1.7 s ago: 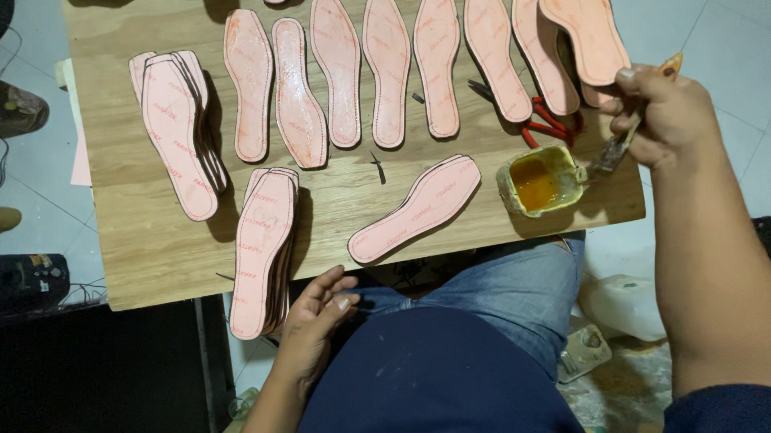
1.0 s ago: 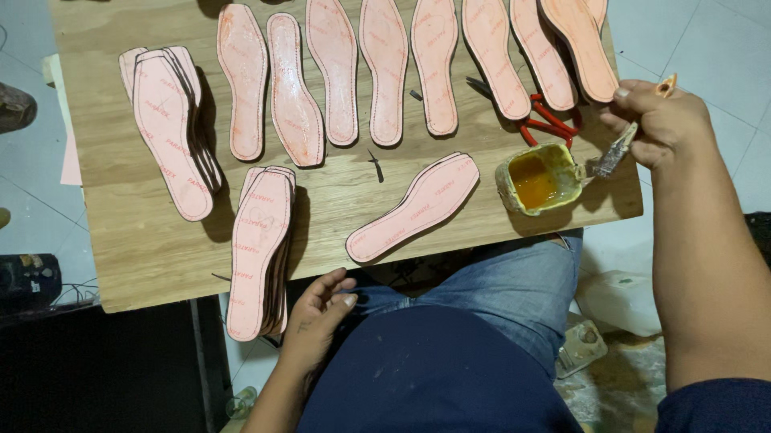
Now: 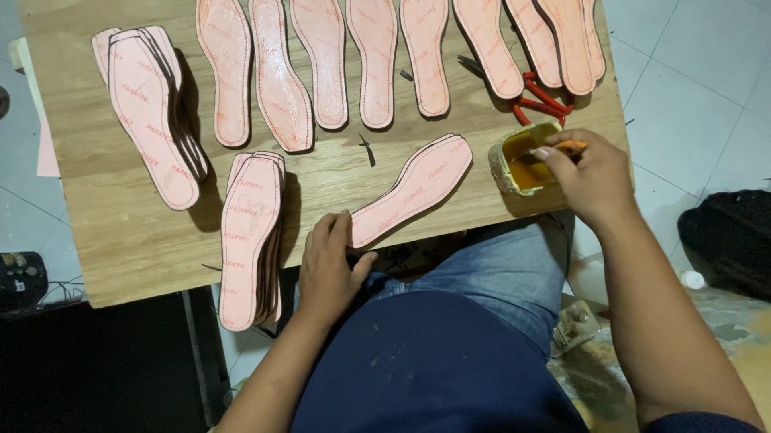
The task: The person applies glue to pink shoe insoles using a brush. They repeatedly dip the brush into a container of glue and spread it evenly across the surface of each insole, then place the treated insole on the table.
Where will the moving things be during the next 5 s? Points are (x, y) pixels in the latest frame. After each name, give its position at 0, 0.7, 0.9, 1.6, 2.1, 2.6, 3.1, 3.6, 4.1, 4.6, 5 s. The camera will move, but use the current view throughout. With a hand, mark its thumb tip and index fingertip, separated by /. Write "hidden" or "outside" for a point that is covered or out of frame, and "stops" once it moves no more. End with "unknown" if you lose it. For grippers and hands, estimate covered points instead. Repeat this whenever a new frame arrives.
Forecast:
orange-handled glue brush: (554, 149) (504, 180) (461, 181) (459, 174) (483, 173) (446, 220) (555, 162) (518, 182) (462, 132) (434, 161) (413, 196)
pink shoe insole: (410, 195) (390, 216) (389, 218) (390, 220) (390, 213) (392, 211) (405, 201) (410, 195) (409, 197) (407, 198) (409, 190)
left hand: (372, 258)/(344, 215) (352, 274)/(328, 241) (350, 277)/(327, 245) (353, 278)/(329, 246) (355, 274)/(331, 241) (356, 270)/(331, 238) (340, 248)/(341, 225) (344, 243)/(355, 224) stops
right hand: (545, 149)/(552, 142) (494, 189)/(502, 169) (448, 188)/(453, 172) (452, 173)/(458, 165) (473, 176)/(473, 170) (437, 224)/(439, 216) (547, 162)/(555, 152) (511, 185)/(513, 170) (449, 129)/(461, 121) (427, 167)/(431, 159) (405, 202)/(407, 195)

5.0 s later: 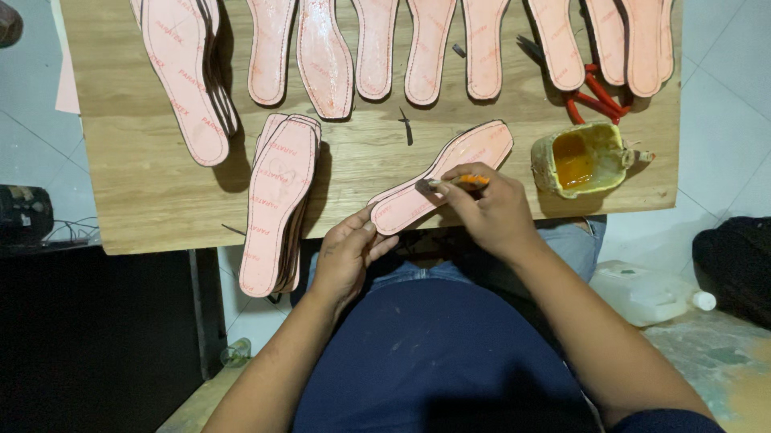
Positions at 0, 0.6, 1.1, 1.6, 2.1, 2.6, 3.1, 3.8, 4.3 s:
orange-handled glue brush: (453, 183) (412, 227) (502, 197) (608, 165) (524, 191) (497, 205) (529, 197) (568, 191) (471, 211)
pink shoe insole: (443, 176) (447, 178) (448, 178) (455, 176) (455, 172) (455, 171) (455, 170) (458, 166) (461, 162)
left hand: (371, 220)/(385, 202) (353, 214)/(380, 205) (371, 220)/(386, 203) (379, 217)/(394, 201) (379, 213)/(393, 196) (381, 211)/(396, 199) (380, 212)/(394, 199) (382, 207)/(398, 192) (386, 203)/(401, 192)
right hand: (444, 189)/(447, 181) (408, 240)/(403, 220) (490, 209)/(492, 195) (600, 168)/(612, 158) (520, 194)/(524, 183) (496, 209)/(501, 197) (522, 207)/(531, 193) (565, 194)/(572, 179) (464, 219)/(465, 208)

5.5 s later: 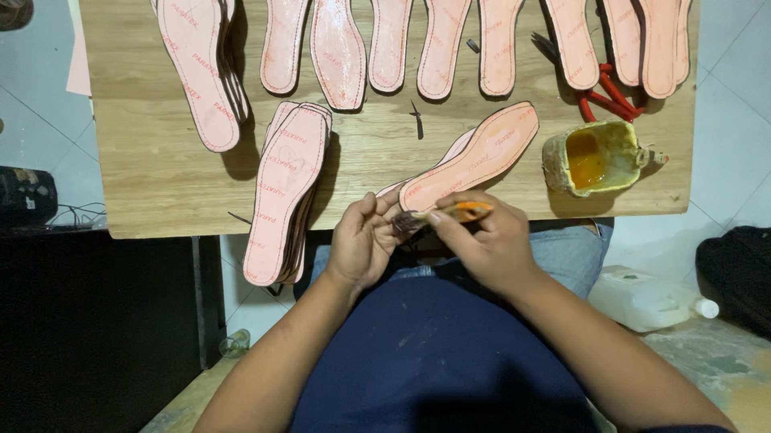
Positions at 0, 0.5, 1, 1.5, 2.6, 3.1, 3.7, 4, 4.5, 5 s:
orange-handled glue brush: (446, 214) (467, 210) (521, 175) (510, 170) (504, 169) (537, 126) (542, 191) (593, 200) (618, 218) (688, 270)
pink shoe insole: (473, 160) (472, 162) (450, 178) (450, 178) (453, 176) (452, 178) (448, 178) (440, 154) (476, 75) outside
left hand: (369, 193)/(409, 184) (373, 197)/(406, 188) (373, 216)/(387, 204) (372, 220)/(384, 208) (380, 219)/(391, 205) (376, 222)/(386, 210) (370, 220)/(379, 207) (368, 215)/(372, 194) (445, 163)/(445, 122) (592, 48)/(583, 4)
right hand: (439, 215)/(446, 200) (457, 226)/(461, 213) (505, 183)/(514, 169) (500, 173)/(501, 167) (491, 169)/(501, 164) (528, 121)/(539, 110) (546, 187)/(548, 183) (587, 191)/(581, 185) (595, 206)/(596, 191) (677, 246)/(683, 232)

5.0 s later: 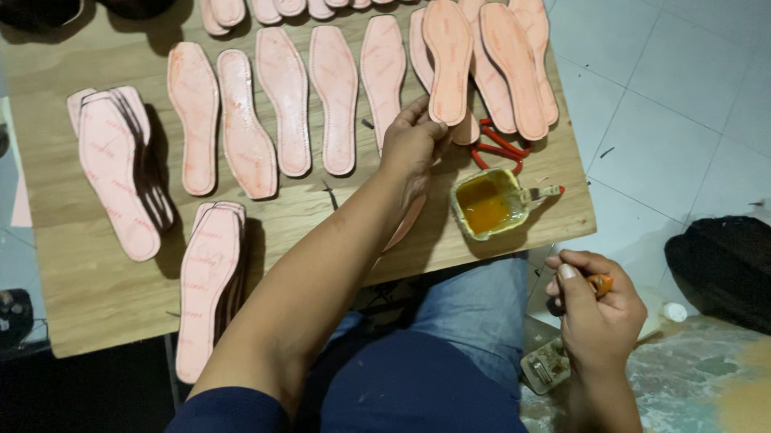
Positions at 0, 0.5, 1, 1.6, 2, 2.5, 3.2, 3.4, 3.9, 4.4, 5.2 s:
orange-handled glue brush: (583, 291) (589, 292) (552, 225) (540, 210) (459, 238) (383, 238) (422, 211) (422, 213) (518, 197) (485, 224) (399, 187)
pink shoe insole: (451, 60) (469, 67) (460, 90) stops
pink shoe insole: (407, 220) (407, 220) (407, 220) (367, 243) (367, 256) (369, 256) (366, 258) (367, 257) (370, 242) stops
left hand: (450, 114)/(439, 80) (487, 127)/(488, 115) (400, 222)/(387, 194) (338, 309)/(319, 263) (323, 302)/(327, 286) (323, 304)/(326, 288) (320, 303)/(323, 288) (321, 302)/(324, 288) (310, 296)/(310, 269) (311, 289)/(318, 270) (310, 289)/(320, 269)
right hand: (569, 270)/(571, 256) (578, 269)/(578, 253) (553, 230)/(554, 217) (528, 224)/(537, 209) (453, 244)/(459, 224) (372, 241)/(378, 230) (416, 208)/(423, 200) (413, 216)/(419, 206) (510, 201)/(520, 192) (477, 219)/(489, 203) (388, 185)/(397, 175)

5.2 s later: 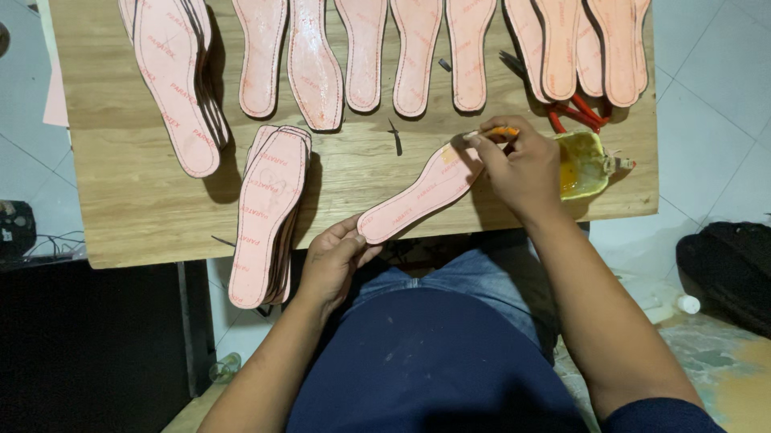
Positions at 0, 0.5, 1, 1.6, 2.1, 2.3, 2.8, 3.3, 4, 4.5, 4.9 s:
orange-handled glue brush: (484, 137) (460, 164) (429, 195) (394, 233) (605, 164) (596, 171) (629, 191) (499, 178) (459, 218) (590, 176) (569, 205)
pink shoe insole: (425, 192) (425, 192) (426, 186) (429, 186) (428, 189) (431, 187) (428, 187) (428, 185) (429, 185) (438, 183) (440, 182)
left hand: (363, 234)/(370, 216) (364, 235)/(370, 216) (363, 235)/(372, 216) (327, 216)/(367, 214) (356, 227)/(369, 215) (358, 227)/(371, 213) (359, 230)/(371, 215) (360, 230)/(370, 217) (361, 229)/(374, 216) (368, 229)/(382, 213) (370, 227)/(383, 214)
right hand: (474, 134)/(484, 124) (451, 170)/(458, 160) (422, 201)/(427, 190) (392, 243)/(391, 228) (595, 167)/(610, 157) (589, 174)/(599, 165) (607, 187)/(623, 176) (499, 178)/(503, 170) (457, 220)/(460, 212) (585, 173)/(598, 166) (564, 203)/(572, 188)

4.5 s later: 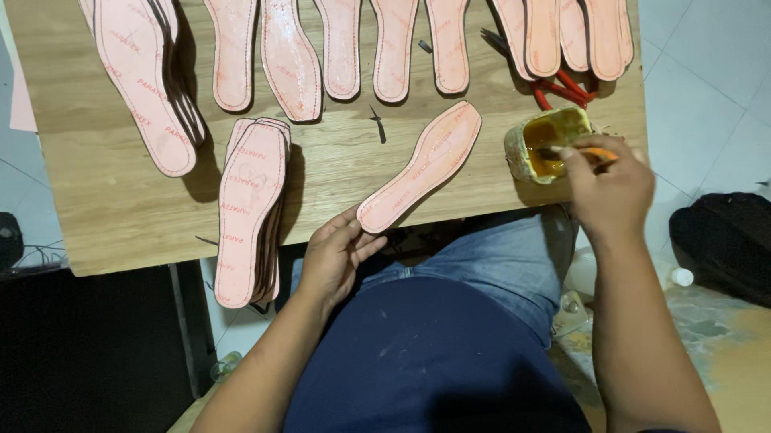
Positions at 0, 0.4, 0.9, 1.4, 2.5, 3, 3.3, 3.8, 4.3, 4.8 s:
orange-handled glue brush: (578, 154) (557, 185) (462, 195) (452, 189) (413, 209) (406, 240) (435, 201) (500, 153) (406, 230) (478, 156)
pink shoe insole: (425, 170) (427, 169) (427, 167) (428, 165) (433, 166) (433, 167) (433, 170) (403, 195) stops
left hand: (356, 221)/(370, 204) (358, 219)/(371, 205) (359, 218)/(374, 206) (360, 218)/(375, 205) (348, 211)/(378, 201) (348, 214)/(379, 202) (366, 222)/(380, 205) (332, 242)/(346, 228) stops
right hand: (573, 152)/(586, 144) (552, 183)/(560, 168) (457, 198)/(462, 189) (448, 192)/(453, 183) (407, 219)/(410, 202) (404, 256)/(398, 235) (429, 209)/(431, 196) (497, 157)/(502, 139) (406, 239)/(404, 225) (474, 159)/(473, 153)

